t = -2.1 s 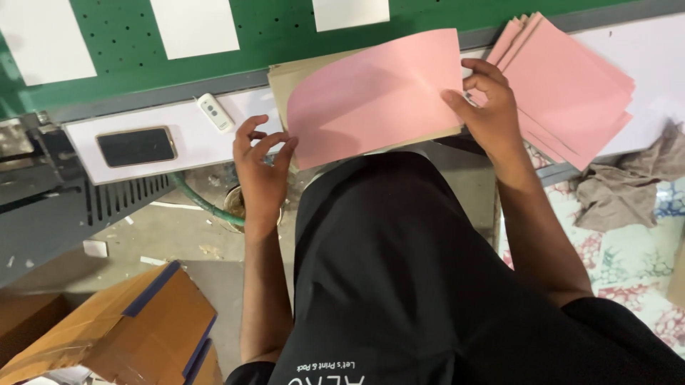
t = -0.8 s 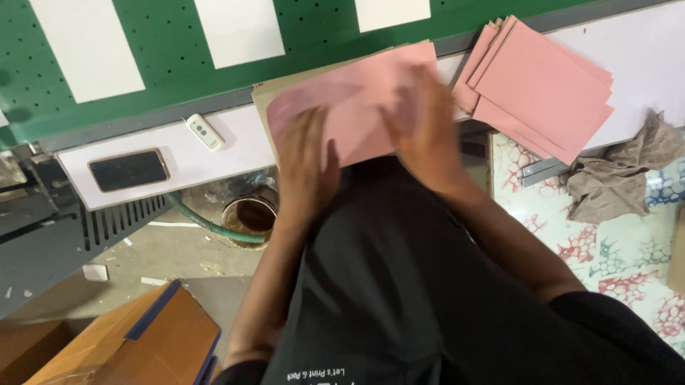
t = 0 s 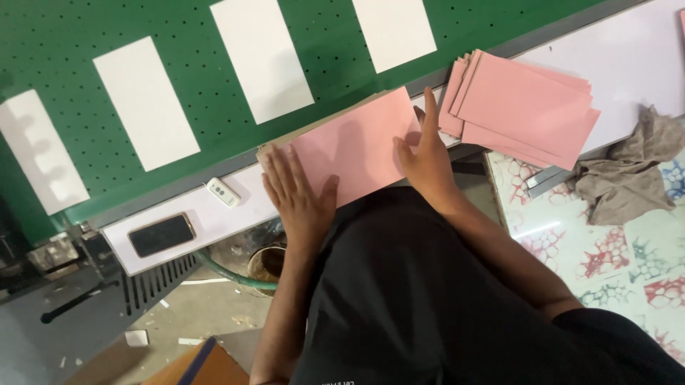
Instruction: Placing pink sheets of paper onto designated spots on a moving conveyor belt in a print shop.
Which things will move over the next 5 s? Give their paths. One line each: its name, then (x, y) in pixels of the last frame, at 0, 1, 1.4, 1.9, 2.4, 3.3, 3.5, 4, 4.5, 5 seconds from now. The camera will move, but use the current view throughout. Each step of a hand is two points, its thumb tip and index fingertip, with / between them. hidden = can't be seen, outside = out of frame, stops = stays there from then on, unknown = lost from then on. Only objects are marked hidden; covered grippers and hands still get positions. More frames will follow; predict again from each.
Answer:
pink paper sheet with white back: (348, 147) (532, 120) (532, 120) (532, 120) (532, 120) (532, 120) (532, 120) (532, 120) (532, 120) hidden
pink paper sheet with white back: (262, 59) (262, 59) (265, 33) hidden (262, 226) (300, 195) (303, 192) (301, 193) (314, 176) (515, 94)
left hand: (333, 179)/(284, 148) (314, 179)/(277, 160) (315, 184)/(278, 164) (286, 140)/(273, 129) (282, 204)/(274, 205) (278, 216)/(268, 209) (276, 216)/(268, 206) (302, 203)/(280, 177) (302, 180)/(250, 165) (307, 176)/(259, 160)
right hand: (393, 139)/(432, 90) (429, 81)/(432, 36) (354, 85)/(341, 63) (382, 88)/(382, 73) (399, 150)/(410, 150) (396, 157)/(408, 151) (393, 159)/(405, 153) (347, 176)/(358, 131) (369, 146)/(420, 90) (615, 89)/(678, 69)

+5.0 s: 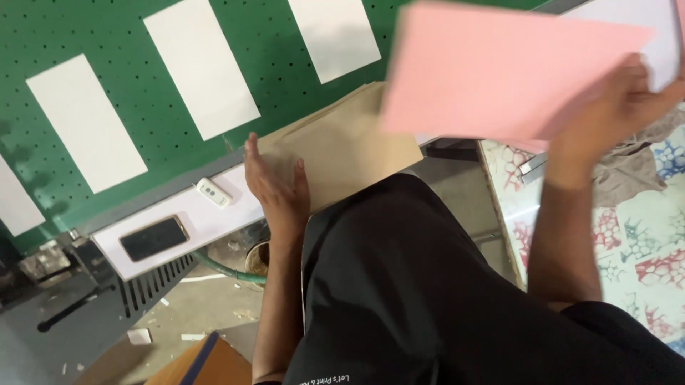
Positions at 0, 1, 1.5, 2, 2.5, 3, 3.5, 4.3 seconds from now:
pink paper sheet with white back: (508, 75) (494, 113) (494, 113) (494, 113) (494, 113) (494, 113) (494, 113) hidden
pink paper sheet with white back: (334, 37) outside (331, 124) (318, 154) (313, 156) (306, 157) (313, 159) (530, 74)
left hand: (298, 162)/(247, 146) (304, 164)/(274, 139) (266, 167)/(261, 162) (267, 191)/(256, 191) (264, 194)/(253, 190) (264, 195)/(242, 185) (316, 170)/(295, 141) (291, 176)/(240, 159)
right hand: (610, 68)/(674, 46) (376, 13)/(385, 8) (404, 98)/(416, 100) (383, 128)/(396, 125) (380, 132)/(396, 127) (380, 135)/(393, 114) (332, 146)/(348, 95) (628, 80)/outside

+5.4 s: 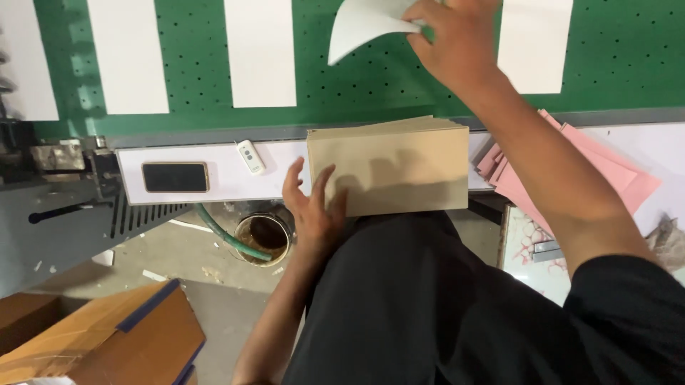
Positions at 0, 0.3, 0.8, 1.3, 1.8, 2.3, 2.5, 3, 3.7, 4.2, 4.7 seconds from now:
pink paper sheet with white back: (369, 24) (410, 106) (391, 177) (385, 182) (390, 176) (396, 174) (395, 176) (411, 165) (479, 155) (605, 160) (598, 183)
pink paper sheet with white back: (260, 51) (260, 51) (260, 51) (260, 51) (260, 51) (260, 51) (260, 51) (260, 51) (260, 51) (260, 51) outside
left hand: (353, 194)/(332, 164) (341, 133)/(328, 115) (319, 184)/(311, 180) (322, 191)/(314, 181) (320, 189)/(310, 179) (321, 188)/(314, 176) (323, 188)/(309, 169) (359, 173)/(343, 140) (343, 157)/(293, 117) (353, 165)/(336, 135) (351, 171)/(333, 143)
right hand: (416, 41)/(418, 27) (479, 110)/(496, 90) (459, 182)/(464, 181) (457, 185)/(462, 184) (461, 177)/(474, 176) (459, 174)/(471, 174) (458, 176)/(478, 166) (385, 159)/(427, 114) (496, 139)/(531, 118) (580, 154)/(632, 151) (468, 46)/(478, 32)

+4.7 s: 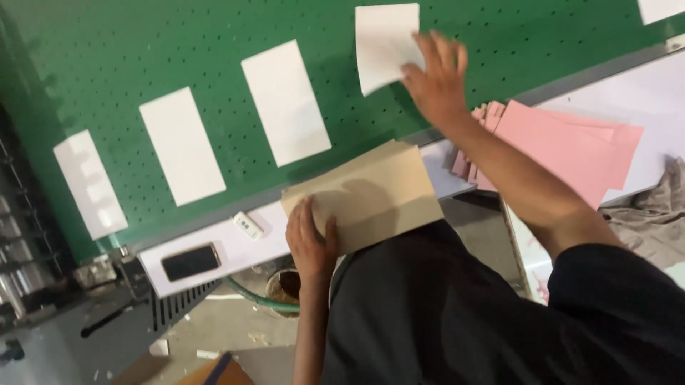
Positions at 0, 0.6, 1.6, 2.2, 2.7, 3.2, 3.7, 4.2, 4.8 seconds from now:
pink paper sheet with white back: (387, 46) (352, 222) (313, 247) (311, 254) (319, 256) (361, 240) (560, 167) (547, 200) (547, 200)
left hand: (331, 221)/(306, 202) (311, 205)/(303, 198) (292, 242)/(283, 235) (289, 243)/(264, 228) (335, 223)/(316, 198) (330, 230)/(274, 212) (346, 226)/(323, 203) (343, 233)/(321, 211) (340, 231)/(319, 208)
right hand: (403, 87)/(406, 74) (456, 159)/(459, 160) (408, 194)/(420, 192) (407, 196)/(419, 187) (356, 207)/(375, 166) (424, 184)/(466, 151) (627, 167)/(683, 158) (391, 150)/(371, 124) (385, 136)/(369, 103)

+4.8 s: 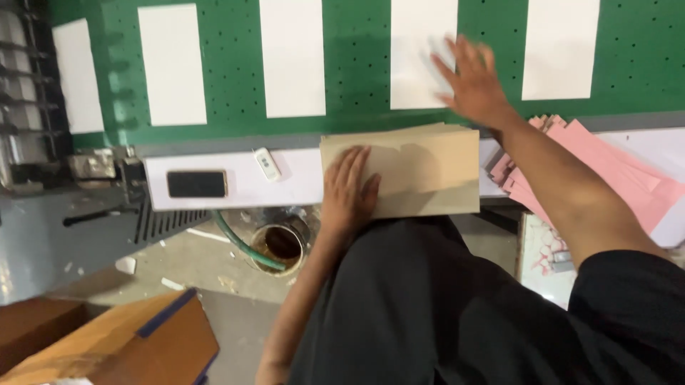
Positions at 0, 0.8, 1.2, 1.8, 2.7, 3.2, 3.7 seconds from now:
pink paper sheet with white back: (424, 53) outside (461, 98) (393, 158) (398, 159) (394, 159) (391, 156)
left hand: (376, 176)/(364, 145) (371, 162)/(360, 137) (366, 119)/(361, 104) (327, 193)/(318, 190) (326, 191)/(318, 185) (326, 193)/(316, 185) (326, 193)/(306, 176)
right hand: (437, 97)/(434, 56) (465, 33)/(473, 26) (526, 121)/(523, 120) (452, 164)/(459, 156) (452, 163)/(464, 161) (451, 164)/(462, 159) (447, 167)/(472, 143)

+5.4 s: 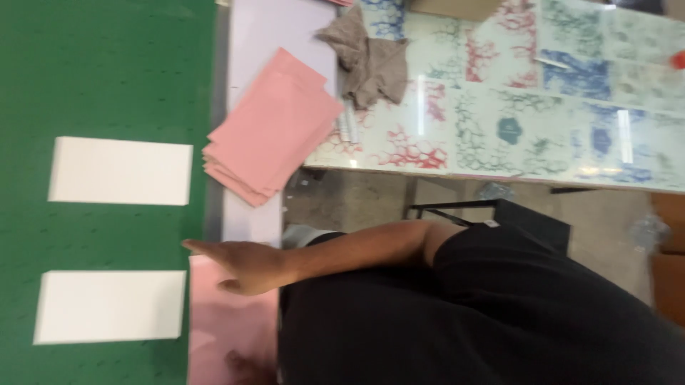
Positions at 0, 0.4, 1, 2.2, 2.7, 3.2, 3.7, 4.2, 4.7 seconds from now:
pink paper sheet with white back: (232, 321) (224, 353) (191, 363) (271, 146) stops
pink paper sheet with white back: (110, 307) (110, 307) (110, 307) (110, 307) (90, 349) outside outside outside outside
right hand: (224, 289)/(187, 238) (222, 307)/(192, 258) (200, 317)/(165, 278) (203, 222)/(168, 216) (132, 308)/(144, 294) (207, 314)/(206, 300) (229, 308)/(232, 295) (228, 303)/(232, 283) (230, 308)/(220, 289)

